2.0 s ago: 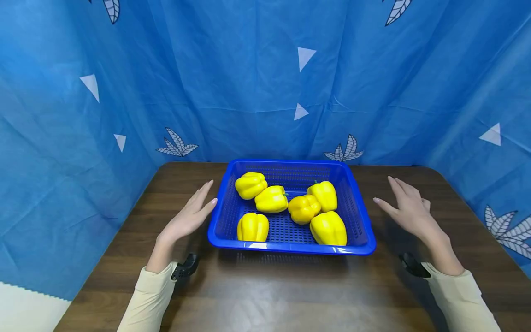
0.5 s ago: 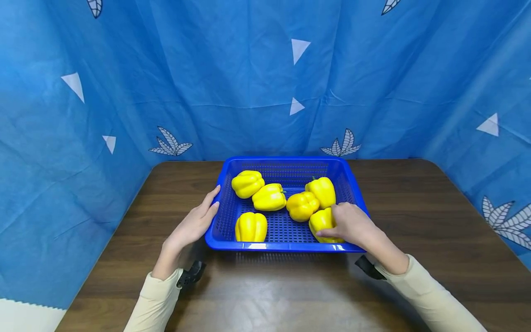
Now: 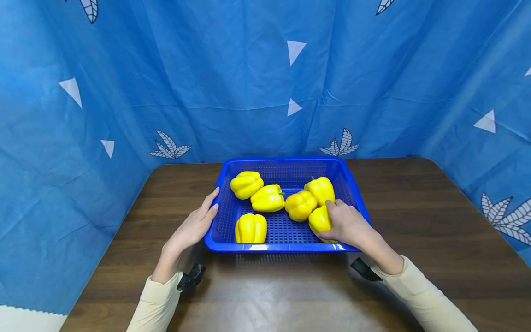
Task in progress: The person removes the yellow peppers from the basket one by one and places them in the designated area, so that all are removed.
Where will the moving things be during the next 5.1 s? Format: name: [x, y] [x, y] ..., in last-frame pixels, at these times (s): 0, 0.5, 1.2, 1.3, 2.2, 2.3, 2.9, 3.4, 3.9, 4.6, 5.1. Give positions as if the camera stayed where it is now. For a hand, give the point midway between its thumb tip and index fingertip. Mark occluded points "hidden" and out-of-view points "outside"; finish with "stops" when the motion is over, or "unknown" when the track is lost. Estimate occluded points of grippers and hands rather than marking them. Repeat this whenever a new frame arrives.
yellow bell pepper: [324, 223] [325, 212] [337, 195] [340, 193] [378, 174] [382, 174] [398, 175] [393, 179] [378, 185] [371, 190] [375, 190]
right hand: [323, 223] [327, 209] [341, 188] [343, 185] [386, 166] [391, 166] [408, 168] [402, 173] [386, 180] [382, 183] [383, 187]

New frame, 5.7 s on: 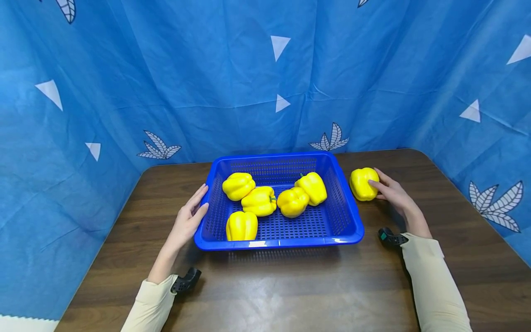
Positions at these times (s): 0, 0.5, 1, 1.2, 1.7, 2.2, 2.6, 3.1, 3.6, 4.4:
right hand: [375, 173] [375, 174] [376, 175] [377, 175] [385, 170] [384, 165] [382, 161] [371, 161] [354, 166] [326, 168]

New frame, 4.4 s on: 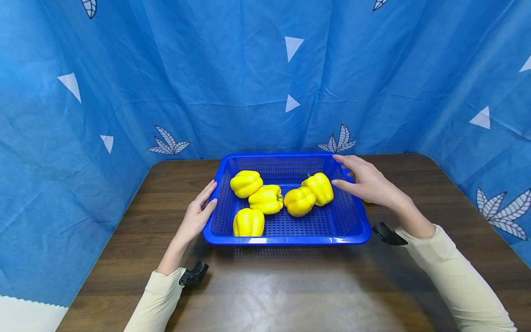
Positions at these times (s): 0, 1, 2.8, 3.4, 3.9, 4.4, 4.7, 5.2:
deep yellow bell pepper: [300, 201] [300, 201] [299, 203] [301, 203] [302, 196] [303, 186] [306, 181] [314, 173]
right hand: [335, 168] [302, 181] [294, 202] [297, 201] [299, 190] [302, 180] [305, 174] [315, 165]

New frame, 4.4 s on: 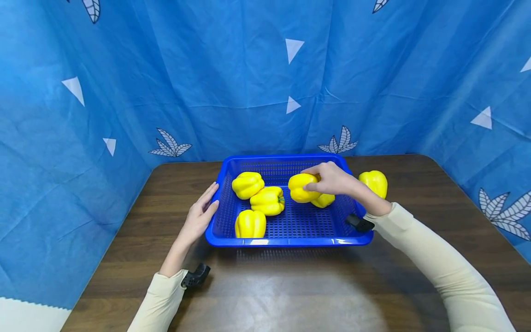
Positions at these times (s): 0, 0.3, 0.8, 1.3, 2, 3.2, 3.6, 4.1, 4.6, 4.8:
deep yellow bell pepper: [304, 187] [307, 182] [315, 174] [333, 164] [359, 156] [396, 162] [402, 166] [410, 171] [407, 179] [404, 180]
right hand: [303, 181] [306, 175] [316, 166] [335, 156] [366, 148] [408, 154] [415, 157] [424, 164] [421, 173] [418, 174]

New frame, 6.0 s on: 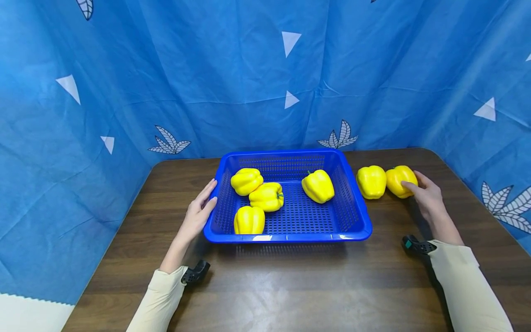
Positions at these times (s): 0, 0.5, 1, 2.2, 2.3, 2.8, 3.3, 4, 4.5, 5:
deep yellow bell pepper: [402, 181] [397, 183] [395, 184] [392, 182] stops
right hand: [414, 175] [408, 177] [408, 180] [403, 178] [403, 178] [408, 176] [408, 173] [401, 164] [387, 159] [365, 156]

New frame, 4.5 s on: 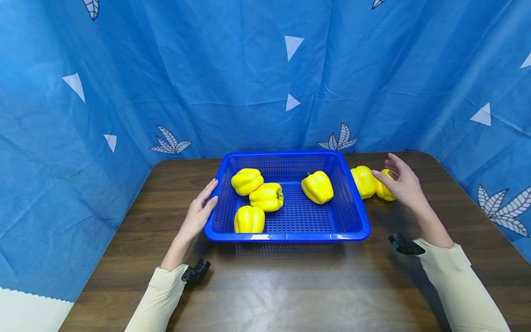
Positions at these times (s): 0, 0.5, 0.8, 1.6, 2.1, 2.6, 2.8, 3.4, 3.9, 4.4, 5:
yellow bell pepper: [317, 187] [317, 187] [317, 187] [317, 187] [317, 187] [317, 187] [317, 188] [317, 188] [313, 186] [313, 174] [315, 169]
right hand: [385, 161] [364, 158] [350, 158] [329, 152] [319, 167] [315, 175] [317, 183] [317, 187] [315, 186] [315, 174] [320, 167]

